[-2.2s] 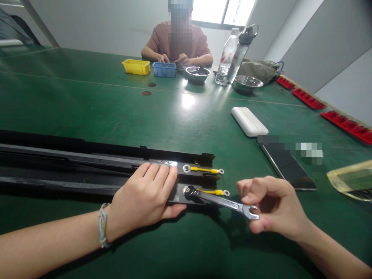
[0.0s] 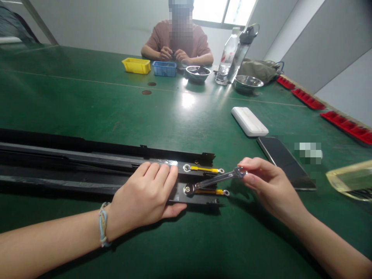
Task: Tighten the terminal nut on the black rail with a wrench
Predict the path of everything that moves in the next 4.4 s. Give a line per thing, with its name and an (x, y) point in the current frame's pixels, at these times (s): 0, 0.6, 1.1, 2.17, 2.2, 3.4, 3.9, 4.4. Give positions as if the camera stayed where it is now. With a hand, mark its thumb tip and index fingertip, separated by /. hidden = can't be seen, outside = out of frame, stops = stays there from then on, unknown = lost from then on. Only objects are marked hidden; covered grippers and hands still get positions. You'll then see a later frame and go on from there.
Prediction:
silver ratcheting combination wrench: (216, 179) (222, 199) (215, 180) (224, 200) (224, 199) (222, 192) (223, 200) (219, 184)
right hand: (242, 176)/(244, 172) (254, 228)/(261, 213) (239, 177)/(241, 172) (255, 229)/(260, 213) (256, 228)/(259, 212) (251, 205)/(255, 196) (256, 230)/(260, 213) (246, 185)/(243, 178)

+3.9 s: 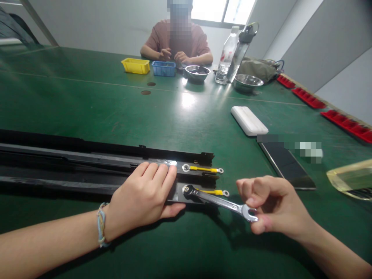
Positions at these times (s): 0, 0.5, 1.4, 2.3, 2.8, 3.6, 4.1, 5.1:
silver ratcheting combination wrench: (220, 202) (217, 185) (219, 201) (215, 186) (220, 202) (213, 181) (219, 201) (217, 188)
right hand: (254, 235)/(258, 216) (243, 186)/(241, 180) (252, 229)/(256, 212) (237, 190)/(243, 184) (248, 229)/(257, 210) (236, 180)/(231, 173) (248, 226)/(250, 212) (243, 193)/(241, 185)

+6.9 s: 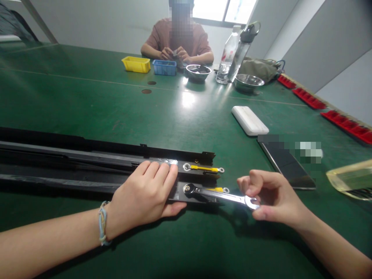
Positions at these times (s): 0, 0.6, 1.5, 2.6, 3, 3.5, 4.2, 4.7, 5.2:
silver ratcheting combination wrench: (222, 196) (220, 185) (224, 200) (217, 182) (220, 183) (219, 192) (218, 185) (222, 194) (216, 178)
right hand: (253, 218)/(256, 203) (246, 190)/(243, 182) (260, 232)/(259, 213) (236, 182)/(235, 172) (240, 188)/(240, 177) (242, 207)/(244, 193) (239, 187)/(241, 179) (247, 213)/(248, 198) (236, 176)/(232, 166)

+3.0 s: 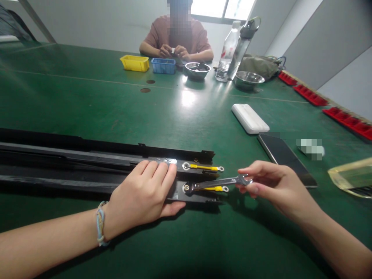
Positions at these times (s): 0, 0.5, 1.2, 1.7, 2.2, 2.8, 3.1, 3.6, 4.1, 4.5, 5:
silver ratcheting combination wrench: (218, 183) (217, 193) (216, 186) (220, 195) (214, 178) (217, 191) (217, 197) (212, 179) (216, 190) (218, 198) (216, 193)
right hand: (239, 188)/(239, 176) (241, 209)/(243, 194) (238, 188)/(240, 178) (247, 217)/(248, 200) (235, 175)/(231, 165) (244, 208)/(245, 192) (242, 223)/(246, 205) (234, 177)/(231, 167) (240, 201)/(243, 188) (244, 226)/(250, 209) (238, 209)/(242, 194)

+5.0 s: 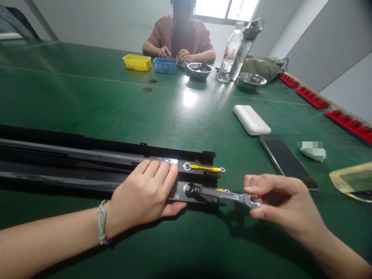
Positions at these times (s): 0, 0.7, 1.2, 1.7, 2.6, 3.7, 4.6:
silver ratcheting combination wrench: (222, 195) (218, 186) (230, 196) (238, 197) (236, 181) (231, 180) (231, 187)
left hand: (188, 200)/(174, 169) (188, 210)/(175, 174) (192, 211)/(177, 174) (197, 203)/(182, 170) (201, 198)/(188, 166) (196, 195)/(183, 166) (195, 194)/(183, 164)
right hand: (245, 211)/(249, 197) (240, 183)/(236, 174) (259, 205)/(258, 193) (271, 216)/(271, 201) (265, 185)/(262, 179) (257, 185)/(254, 178) (256, 202)/(257, 192)

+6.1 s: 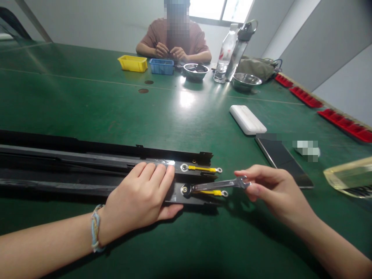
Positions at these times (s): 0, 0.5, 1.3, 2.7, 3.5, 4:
silver ratcheting combination wrench: (216, 184) (213, 182) (217, 191) (216, 185) (222, 197) (222, 190)
right hand: (240, 186)/(236, 180) (239, 180)/(233, 174) (243, 199)/(239, 187) (241, 187)/(234, 178) (248, 212)/(245, 200) (247, 197)/(242, 188)

